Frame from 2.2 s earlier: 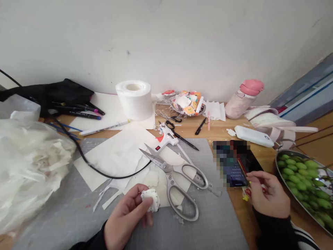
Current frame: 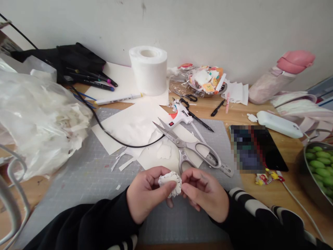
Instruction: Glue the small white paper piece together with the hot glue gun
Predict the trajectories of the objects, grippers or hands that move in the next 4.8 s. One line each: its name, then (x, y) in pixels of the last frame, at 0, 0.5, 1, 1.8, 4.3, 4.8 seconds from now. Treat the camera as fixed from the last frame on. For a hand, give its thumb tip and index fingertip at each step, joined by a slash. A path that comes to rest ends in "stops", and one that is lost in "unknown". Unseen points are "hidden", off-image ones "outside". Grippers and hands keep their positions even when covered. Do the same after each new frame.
small white paper piece: (171, 183) (173, 189) (173, 195) (171, 199) (161, 175) (164, 173)
left hand: (183, 185)/(177, 185) (186, 189)/(181, 190) (184, 189)/(177, 197) (175, 197)/(173, 201) (169, 173)/(165, 177) (172, 173)/(165, 178)
right hand: (180, 185)/(181, 187) (181, 182)/(181, 187) (182, 181)/(180, 187) (178, 195)/(179, 195) unknown

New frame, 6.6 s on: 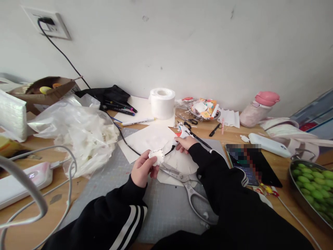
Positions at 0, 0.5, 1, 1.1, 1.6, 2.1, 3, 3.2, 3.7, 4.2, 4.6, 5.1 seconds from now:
small white paper piece: (157, 156) (153, 153) (143, 144) (143, 143) (144, 146) (146, 147) (146, 147) (146, 146) stops
white hot glue gun: (184, 132) (189, 122) (190, 118) (184, 123) (177, 130) (176, 131) (177, 130) (176, 132) stops
left hand: (157, 157)/(156, 161) (155, 151)/(156, 159) (146, 142)/(145, 149) (145, 142)/(144, 150) stops
right hand: (174, 137)/(177, 149) (181, 130)/(183, 136) (185, 130)/(191, 129) (180, 133)/(186, 131) (178, 136)/(178, 130) (178, 137)/(178, 134) (177, 136)/(178, 131) (176, 137)/(177, 132) (176, 138)/(175, 133) (178, 137)/(177, 130) stops

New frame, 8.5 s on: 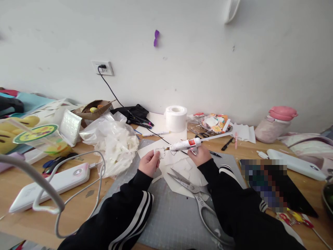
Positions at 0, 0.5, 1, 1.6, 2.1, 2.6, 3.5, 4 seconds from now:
small white paper piece: (160, 153) (160, 153) (159, 153) (165, 157) (168, 159) (169, 159) (171, 161) (179, 166)
white hot glue gun: (186, 144) (187, 145) (194, 137) (199, 143) stops
left hand: (159, 152)/(157, 161) (159, 152)/(157, 161) (160, 154)/(158, 163) (166, 158)/(163, 166) (169, 160)/(167, 168) (170, 160)/(168, 169) (169, 162)/(170, 167) (179, 167)/(178, 174)
right hand: (190, 149)/(187, 142) (189, 150)/(187, 144) (193, 144)/(194, 141) (226, 161)/(220, 155) (269, 184)/(259, 172) (265, 180)/(255, 166) (286, 215)/(270, 194) (273, 203)/(262, 191)

